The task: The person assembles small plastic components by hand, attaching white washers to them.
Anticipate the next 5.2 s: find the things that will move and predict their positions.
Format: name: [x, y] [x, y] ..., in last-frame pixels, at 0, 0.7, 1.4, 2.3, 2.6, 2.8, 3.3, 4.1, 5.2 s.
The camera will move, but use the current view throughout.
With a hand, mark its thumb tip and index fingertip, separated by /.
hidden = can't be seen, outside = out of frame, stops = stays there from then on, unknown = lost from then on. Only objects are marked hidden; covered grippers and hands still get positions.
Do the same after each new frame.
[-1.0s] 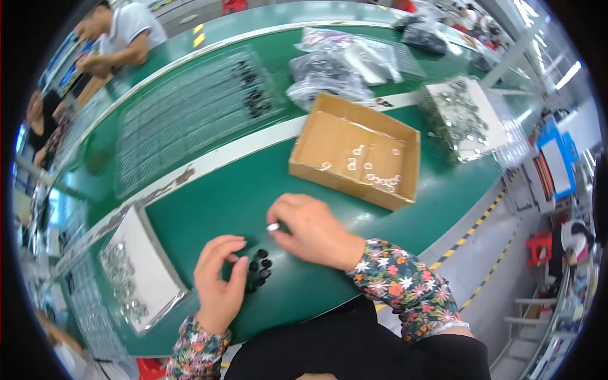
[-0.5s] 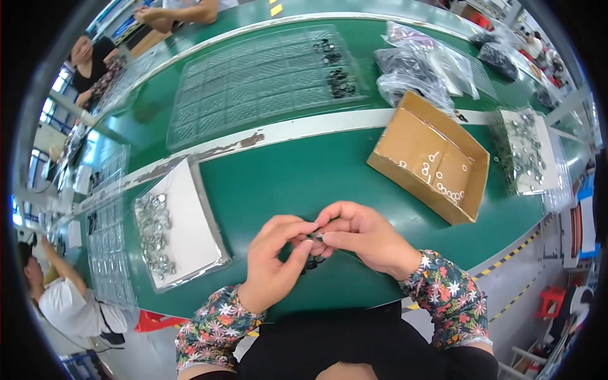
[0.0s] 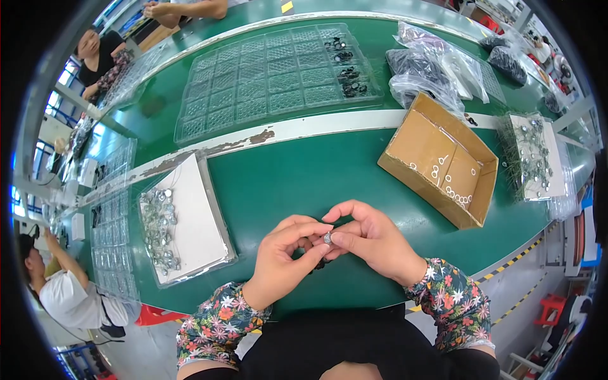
right hand: [338, 235]/[332, 222] [339, 248]/[335, 229] [349, 251]/[333, 238] [338, 249]/[342, 240] [341, 250]/[342, 244] [341, 248]/[341, 242] [339, 245]/[333, 244] [339, 247]/[334, 241] [338, 240]/[332, 241]

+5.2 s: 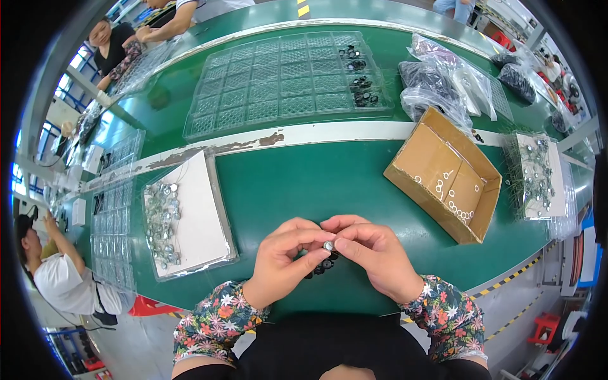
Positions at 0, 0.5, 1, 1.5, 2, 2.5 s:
right hand: [341, 246]/[334, 247] [343, 251]/[341, 254] [342, 253]/[341, 254] [342, 254]/[341, 255] [339, 254]/[335, 248] [343, 249]/[346, 242]

